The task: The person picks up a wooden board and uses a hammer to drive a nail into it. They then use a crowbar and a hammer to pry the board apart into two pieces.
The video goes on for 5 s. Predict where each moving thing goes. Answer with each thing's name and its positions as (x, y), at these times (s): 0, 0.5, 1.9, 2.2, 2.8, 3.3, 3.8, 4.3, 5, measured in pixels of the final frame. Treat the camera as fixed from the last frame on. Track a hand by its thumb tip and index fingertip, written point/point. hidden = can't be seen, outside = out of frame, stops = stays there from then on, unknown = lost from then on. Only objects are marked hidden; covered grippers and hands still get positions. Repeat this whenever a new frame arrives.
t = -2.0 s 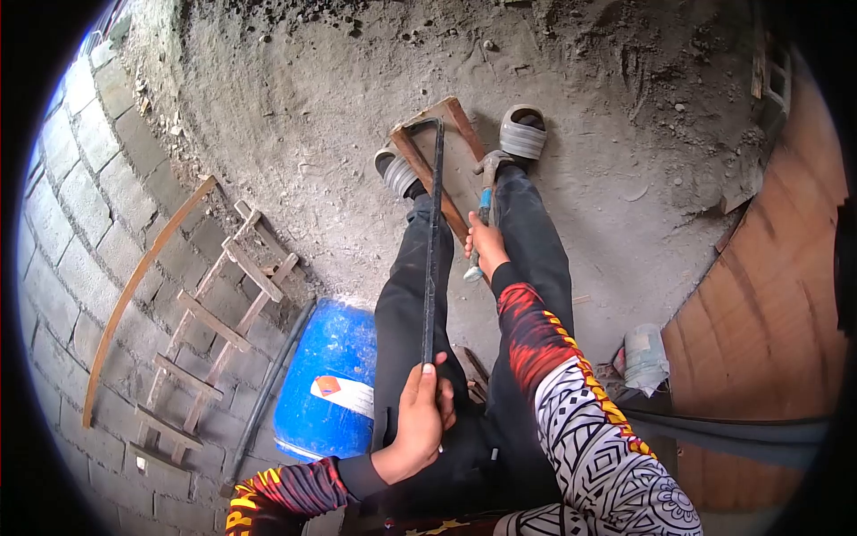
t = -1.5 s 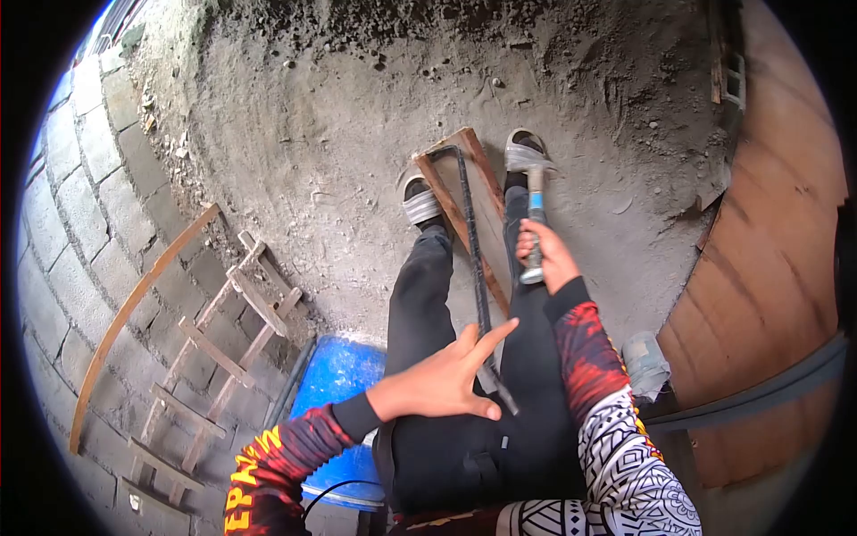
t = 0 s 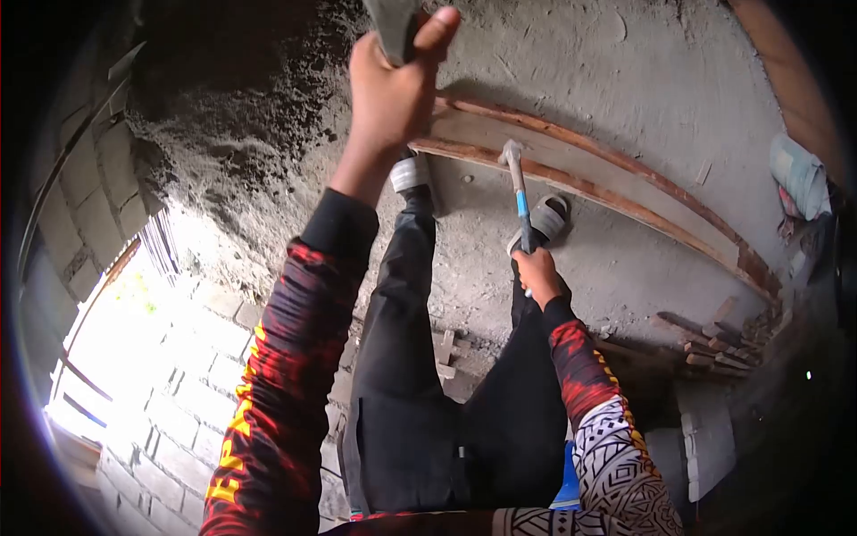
black metal crowbar: (396, 33) (376, 45) (361, 116) (373, 135) (360, 190) (368, 214) (377, 216) (395, 203) (378, 230)
claw hammer with blue band: (522, 209) (462, 150) (508, 148) (497, 138) (516, 135) (586, 115) (544, 142) (468, 155) (525, 105)
long wooden board with side rails: (609, 174) (609, 174) (604, 163) (600, 158) (600, 173) (605, 190) stops
left hand: (448, 11)/(426, 56) (422, 13)/(407, 50) (362, 72)/(369, 106) (343, 114)/(348, 161) (319, 186)/(327, 237) (334, 204)/(338, 255) (343, 205)/(347, 256) (362, 159)/(371, 214) (348, 210)/(352, 261)
right hand: (516, 251)/(523, 263) (458, 184)/(464, 202) (494, 191)/(499, 207) (473, 173)/(477, 183) (486, 175)/(489, 186) (544, 164)/(545, 186) (520, 190)/(523, 208) (467, 200)/(473, 214) (515, 162)/(522, 179)

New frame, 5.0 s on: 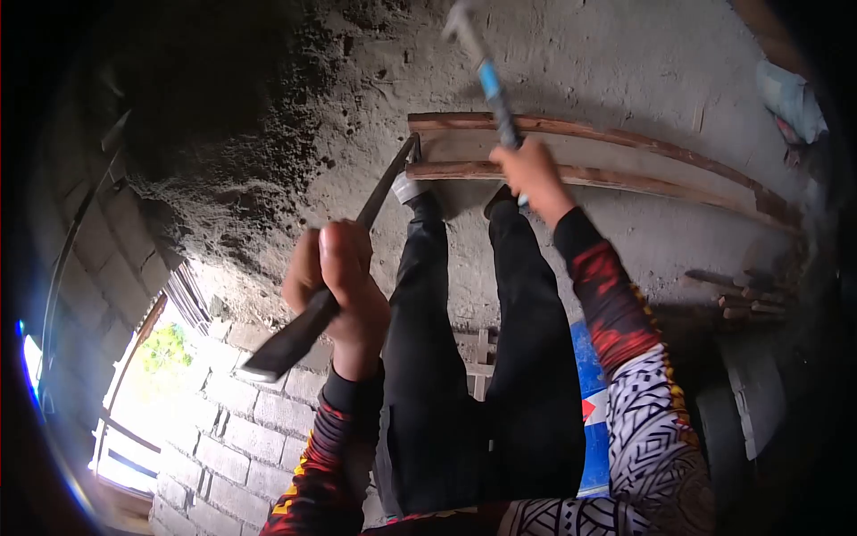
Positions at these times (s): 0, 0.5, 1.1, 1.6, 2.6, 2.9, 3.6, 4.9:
black metal crowbar: (356, 234) (348, 219) (362, 253) (349, 236) (386, 247) (399, 235) (378, 196) (426, 292)
claw hammer with blue band: (493, 91) (487, 149) (476, 171) (463, 179) (546, 164) (545, 187) (541, 175) (541, 186)
long wooden board with side rails: (605, 155) (599, 142) (607, 160) (620, 176) (631, 183) (622, 191) (597, 163) (597, 163)
left hand: (324, 221)/(340, 267) (317, 201)/(333, 249) (332, 263)/(343, 312) (316, 205)/(338, 256) (358, 227)/(369, 271) (358, 210)/(373, 246) (305, 226)/(364, 181) (433, 378)/(424, 337)
right hand: (497, 149)/(508, 163) (485, 192)/(490, 205) (483, 214)/(495, 219) (475, 220)/(484, 224) (547, 209)/(554, 221) (541, 218)/(549, 228) (543, 178)/(544, 205) (543, 197)/(546, 224)

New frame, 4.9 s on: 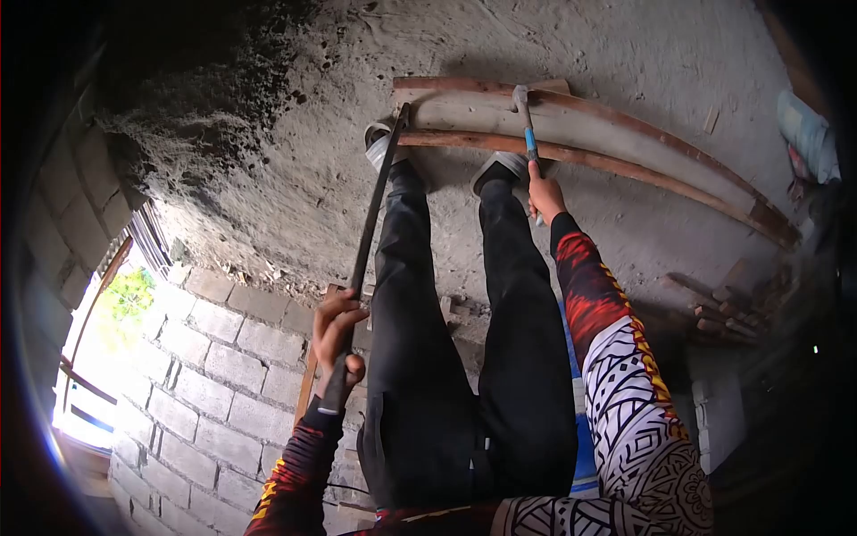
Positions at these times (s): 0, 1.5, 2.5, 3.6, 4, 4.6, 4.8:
black metal crowbar: (364, 248) (402, 245) (410, 257) (382, 260) (365, 246) (379, 248) (368, 245)
claw hammer with blue band: (532, 145) (543, 153) (541, 163) (544, 161) (534, 159) (539, 157) (526, 156)
left hand: (359, 362)/(358, 305) (404, 301)/(413, 321) (417, 304)/(432, 311) (382, 285)/(394, 306) (358, 281)/(385, 281) (382, 301)/(401, 310) (367, 303)/(384, 312)
right hand: (532, 157)/(530, 190) (546, 165)/(554, 196) (543, 176)/(549, 203) (547, 173)/(552, 199) (533, 173)/(542, 198) (540, 172)/(551, 197) (523, 170)/(535, 198)

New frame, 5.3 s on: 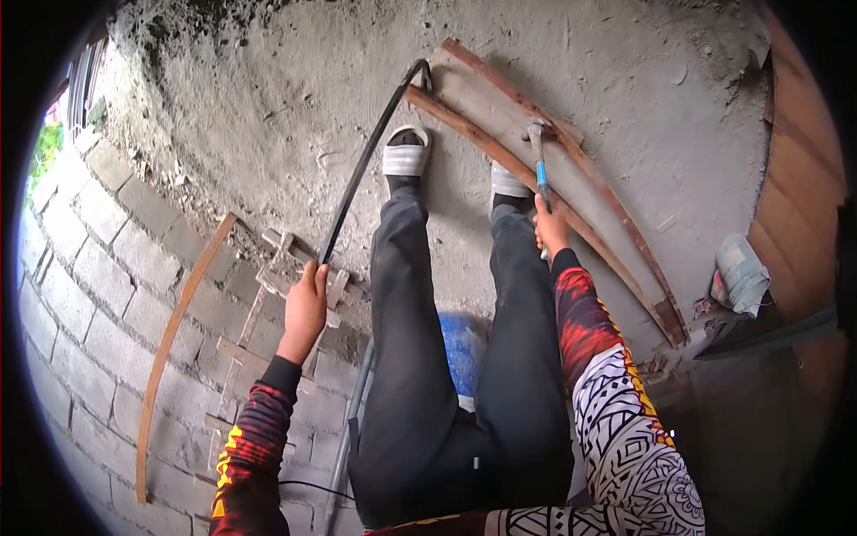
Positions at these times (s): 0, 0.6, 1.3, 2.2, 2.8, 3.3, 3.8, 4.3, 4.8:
black metal crowbar: (345, 201) (401, 212) (370, 252) (382, 219) (379, 220) (368, 240) (364, 253) (382, 267) (551, 243)
claw hammer with blue band: (541, 180) (554, 174) (477, 191) (517, 145) (477, 45) (506, 166) (551, 231) (530, 210) (553, 233)
left hand: (326, 268)/(319, 271) (386, 287)/(375, 281) (366, 322)/(374, 299) (361, 289)/(363, 290) (359, 293)/(368, 295) (346, 297)/(367, 300) (341, 301)/(354, 268) (382, 294)/(363, 248) (581, 235)/(564, 213)
right hand: (537, 194)/(536, 223) (549, 189)/(550, 216) (476, 211)/(462, 236) (522, 164)/(502, 194) (485, 64)/(484, 104) (512, 177)/(505, 209) (553, 243)/(544, 268) (534, 223)/(512, 248) (552, 254)/(538, 273)

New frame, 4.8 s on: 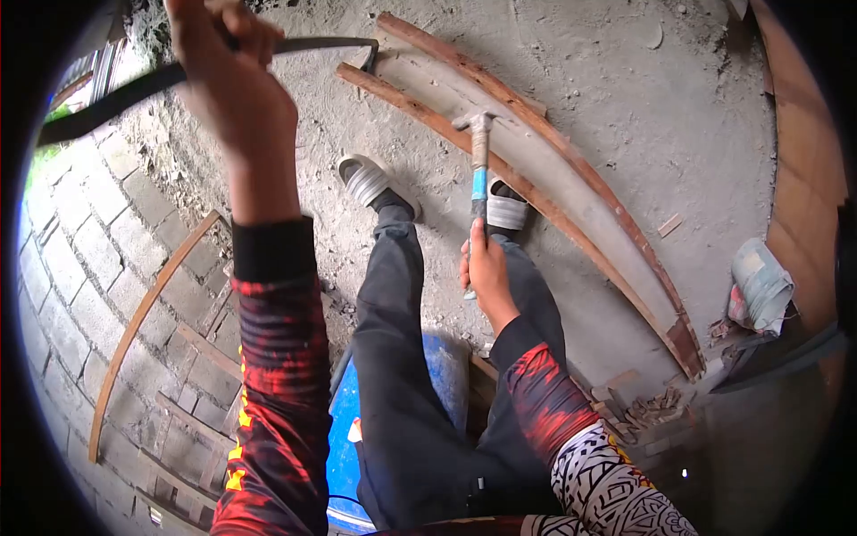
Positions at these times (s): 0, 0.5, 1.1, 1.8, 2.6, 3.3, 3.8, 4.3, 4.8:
black metal crowbar: (228, 56) (272, 163) (262, 174) (229, 166) (282, 35) (261, 108) (273, 125) (269, 137) (264, 134)
claw hammer with blue band: (479, 193) (508, 165) (490, 51) (559, 96) (535, 131) (513, 110) (500, 110) (589, 64) (611, 60)
long wooden board with side rails: (552, 172) (552, 172) (552, 172) (552, 172) (552, 172) (552, 172) (460, 152) (434, 158) (413, 164)
left hand: (161, 8)/(245, 24) (191, 206)/(240, 180) (231, 165)/(262, 167) (257, 113)/(283, 114) (313, 35)/(333, 43) (256, 84)/(283, 91) (266, 89)/(289, 105) (261, 104)/(290, 115) (254, 108)/(279, 113)
right hand: (478, 218)/(465, 248) (499, 204)/(496, 231) (473, 111)/(489, 125) (519, 138)/(527, 149) (532, 170)/(531, 176) (517, 136)/(525, 138) (508, 122)/(517, 136) (585, 86)/(558, 98) (617, 81)/(584, 92)

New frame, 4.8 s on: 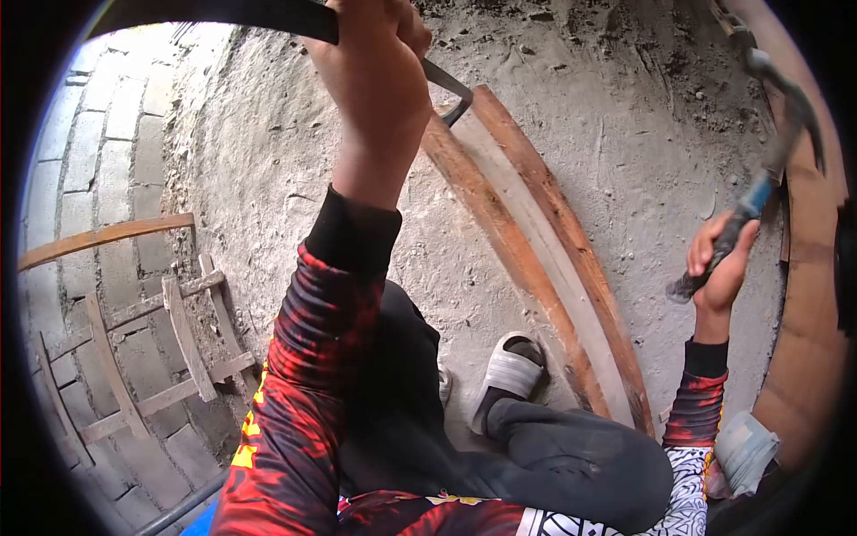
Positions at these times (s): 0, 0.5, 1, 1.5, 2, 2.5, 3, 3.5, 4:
black metal crowbar: (328, 27) (345, 29) (452, 113) (470, 123) (501, 133) (488, 130) (491, 156) (487, 153) (504, 156)
claw hammer with blue band: (757, 194) (716, 201) (681, 242) (691, 295) (707, 303) (710, 298) (693, 305) (689, 290) (694, 295)
long wooden board with side rails: (542, 241) (542, 248) (544, 257) (553, 264) (561, 267) (555, 272) (553, 283) (567, 278) (564, 285)
left hand: outside/(380, 10) outside/(392, 20) outside/(399, 17) outside/(434, 15) outside/(478, 15) outside/(430, 22) outside/(466, 18) outside/(479, 16) outside/(498, 20)
right hand: (756, 220)/(718, 230) (712, 223)/(682, 252) (691, 263)/(670, 290) (691, 316)/(669, 339) (709, 325)/(683, 342) (714, 319)/(686, 338) (699, 325)/(675, 348) (682, 311)/(665, 337) (698, 315)/(672, 339)

